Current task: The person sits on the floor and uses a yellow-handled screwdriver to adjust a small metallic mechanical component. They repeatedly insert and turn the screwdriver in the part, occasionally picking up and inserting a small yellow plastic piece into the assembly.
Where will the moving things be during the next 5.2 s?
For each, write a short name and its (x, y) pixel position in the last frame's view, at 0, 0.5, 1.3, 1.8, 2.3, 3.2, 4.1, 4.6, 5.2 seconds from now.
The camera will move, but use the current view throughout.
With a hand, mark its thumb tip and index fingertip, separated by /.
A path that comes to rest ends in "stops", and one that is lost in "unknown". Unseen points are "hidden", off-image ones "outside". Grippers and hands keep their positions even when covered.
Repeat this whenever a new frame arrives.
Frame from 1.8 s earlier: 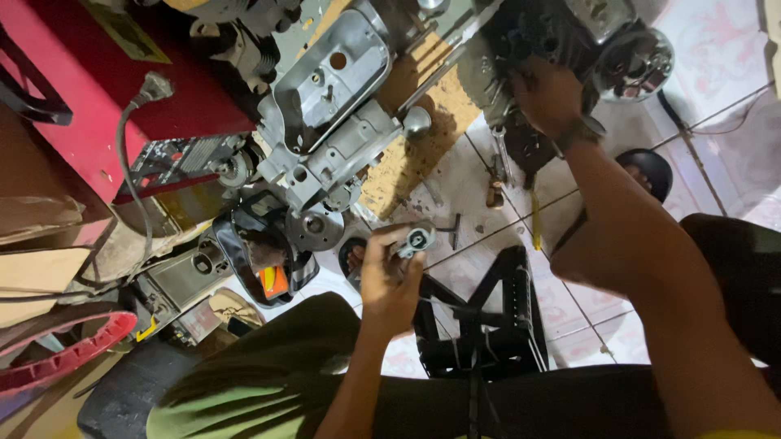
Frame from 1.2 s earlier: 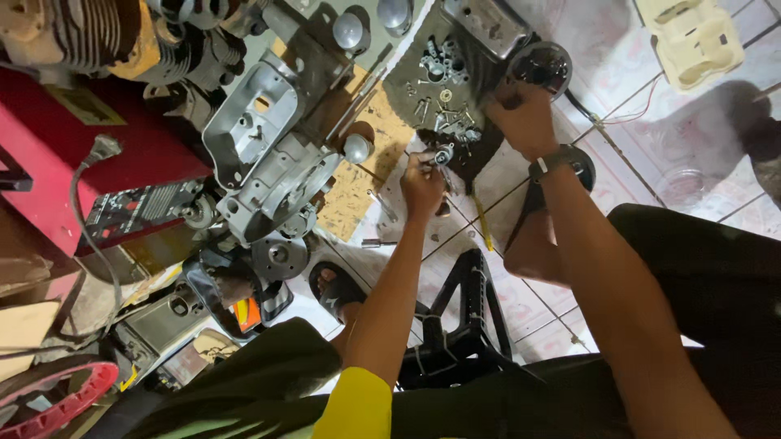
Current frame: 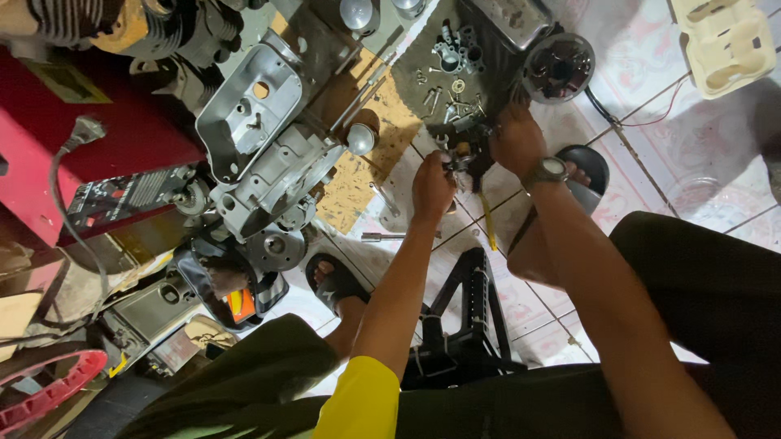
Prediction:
small round silver metal engine component: (453, 165) (452, 166) (456, 150) (459, 136) (368, 245) (318, 345) (318, 346) (313, 348) (321, 347)
yellow-handled screwdriver: (488, 218) (488, 218) (488, 218) (488, 218) (497, 191) (364, 365) (362, 353) (365, 344) (365, 348)
left hand: (450, 173)/(445, 160) (451, 172)/(447, 156) (496, 121)/(495, 116) (458, 140)/(461, 137) (359, 253)/(367, 235) (327, 357)/(309, 340) (330, 358)/(313, 345) stops
right hand: (495, 124)/(494, 117) (497, 113)/(498, 114) (509, 100)/(509, 98) (481, 198)/(508, 185) (466, 154)/(482, 145) (356, 353)/(352, 335) (351, 338)/(353, 332) (357, 334)/(355, 330) (356, 337)/(358, 335)

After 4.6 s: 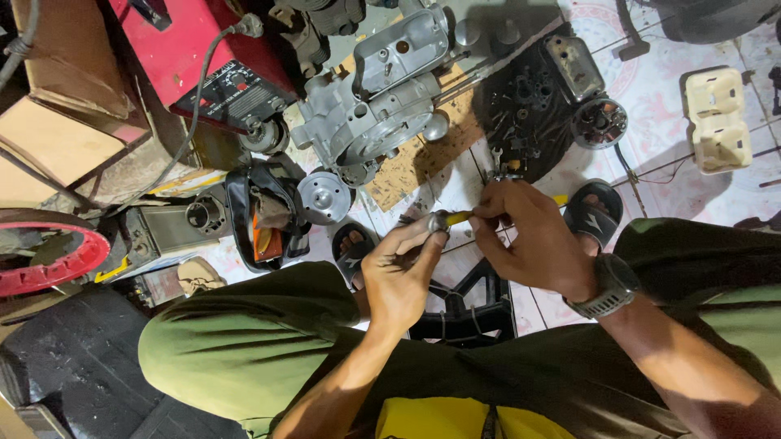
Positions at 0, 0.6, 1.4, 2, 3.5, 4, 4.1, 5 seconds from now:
right hand: (474, 222)/(482, 212) (473, 224)/(482, 217) (478, 223)/(487, 219) (482, 218)/(484, 212) (476, 218)/(481, 217) (465, 228)/(474, 229) stops

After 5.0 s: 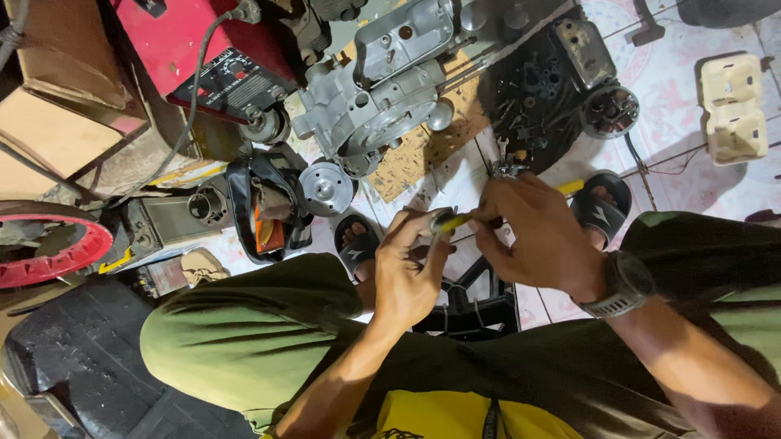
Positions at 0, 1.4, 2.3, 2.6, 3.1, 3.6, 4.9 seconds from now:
small round silver metal engine component: (441, 221) (437, 228) (399, 304) (406, 309) (407, 316) (405, 323) (407, 330)
yellow-handled screwdriver: (510, 205) (503, 211) (464, 269) (480, 281) (488, 288) (484, 293) (489, 298)
left hand: (445, 238)/(451, 218) (443, 236)/(442, 208) (409, 315)/(404, 286) (414, 319)/(408, 289) (422, 324)/(395, 305) (419, 331)/(397, 311) (426, 329)/(404, 311)
right hand: (475, 223)/(486, 222) (468, 226)/(473, 227) (433, 297)/(449, 295) (445, 306)/(458, 305) (454, 311)/(464, 309) (451, 313)/(461, 308) (451, 325)/(462, 323)

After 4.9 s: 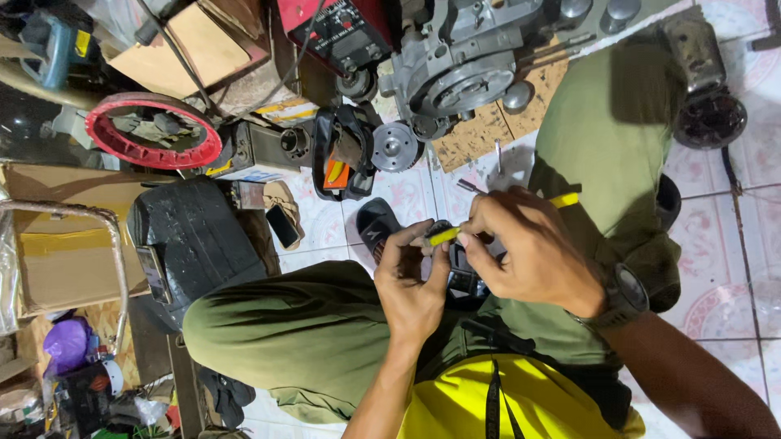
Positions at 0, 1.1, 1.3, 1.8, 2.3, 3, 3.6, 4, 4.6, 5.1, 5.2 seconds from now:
small round silver metal engine component: (427, 243) (456, 234) (459, 233) (469, 222) (437, 224) (421, 230) (413, 227) (412, 229) (423, 236) (441, 238) (441, 239)
yellow-handled screwdriver: (504, 219) (528, 217) (531, 217) (547, 208) (519, 204) (484, 211) (485, 204) (481, 206) (481, 216) (511, 218) (507, 224)
left hand: (444, 247)/(428, 225) (460, 245)/(448, 219) (462, 244)/(452, 217) (471, 235)/(460, 211) (440, 236)/(429, 213) (423, 243)/(410, 218) (418, 239)/(404, 216) (416, 241)/(403, 218) (425, 249)/(413, 225) (442, 251)/(432, 225) (439, 255)/(431, 226)
right hand: (465, 238)/(474, 235) (488, 232)/(501, 228) (491, 232)/(504, 230) (506, 226)/(520, 225) (481, 220)/(498, 222) (452, 227)/(458, 231) (454, 220)/(462, 223) (448, 224)/(460, 226) (449, 234)/(467, 239) (476, 234)/(490, 239) (467, 240)/(483, 242)

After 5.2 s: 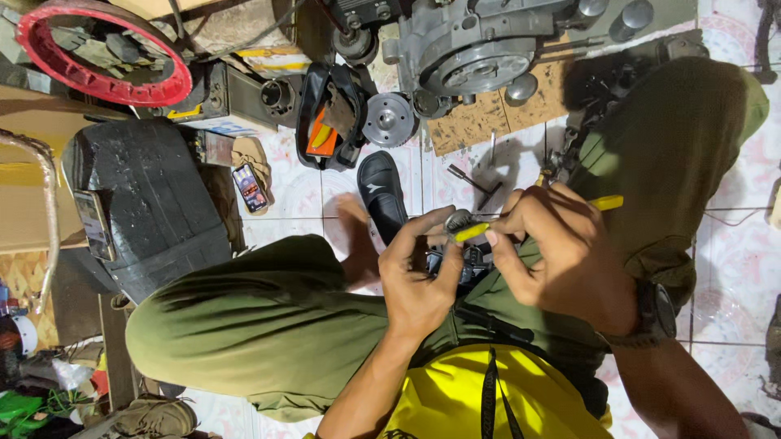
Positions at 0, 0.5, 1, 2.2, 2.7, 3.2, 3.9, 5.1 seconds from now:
small round silver metal engine component: (459, 224) (451, 227) (444, 215) (467, 229) (488, 224) (495, 214) (483, 202) (460, 199)
yellow-handled screwdriver: (538, 218) (536, 223) (540, 207) (546, 236) (559, 243) (559, 231) (543, 207) (528, 197)
left hand: (455, 241)/(449, 210) (452, 243)/(444, 215) (446, 229)/(437, 204) (473, 242)/(475, 213) (486, 242)/(496, 212) (499, 227)/(508, 196) (483, 217)/(490, 199) (457, 205)/(464, 188)
right hand: (493, 230)/(509, 234) (495, 234)/(507, 235) (500, 212)/(512, 217) (509, 239)/(516, 235) (523, 236)/(529, 235) (522, 222)/(531, 221) (517, 206)/(520, 205) (500, 193)/(502, 194)

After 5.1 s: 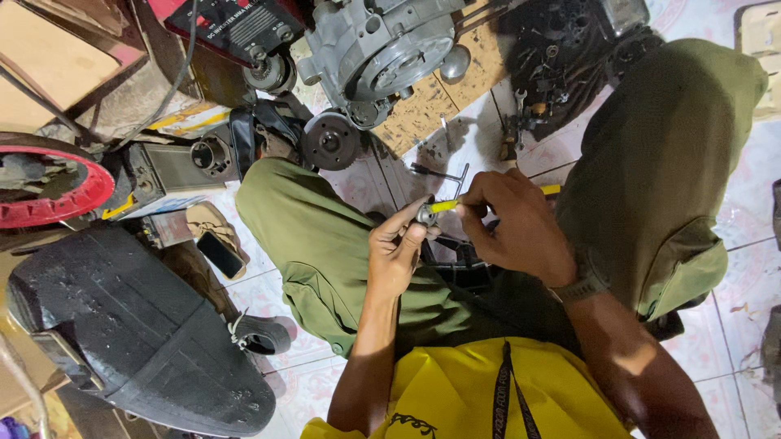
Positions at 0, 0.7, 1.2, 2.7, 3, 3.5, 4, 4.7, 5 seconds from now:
yellow-handled screwdriver: (494, 199) (488, 197) (489, 192) (486, 191) (486, 191) (479, 195) stops
right hand: (464, 203)/(466, 204) (453, 208)/(458, 208) (454, 201)/(462, 207) (456, 205)/(462, 204) (458, 198)/(462, 202) (450, 210)/(455, 211) (448, 203)/(452, 206) (446, 211)/(451, 211) (444, 208)/(449, 212)

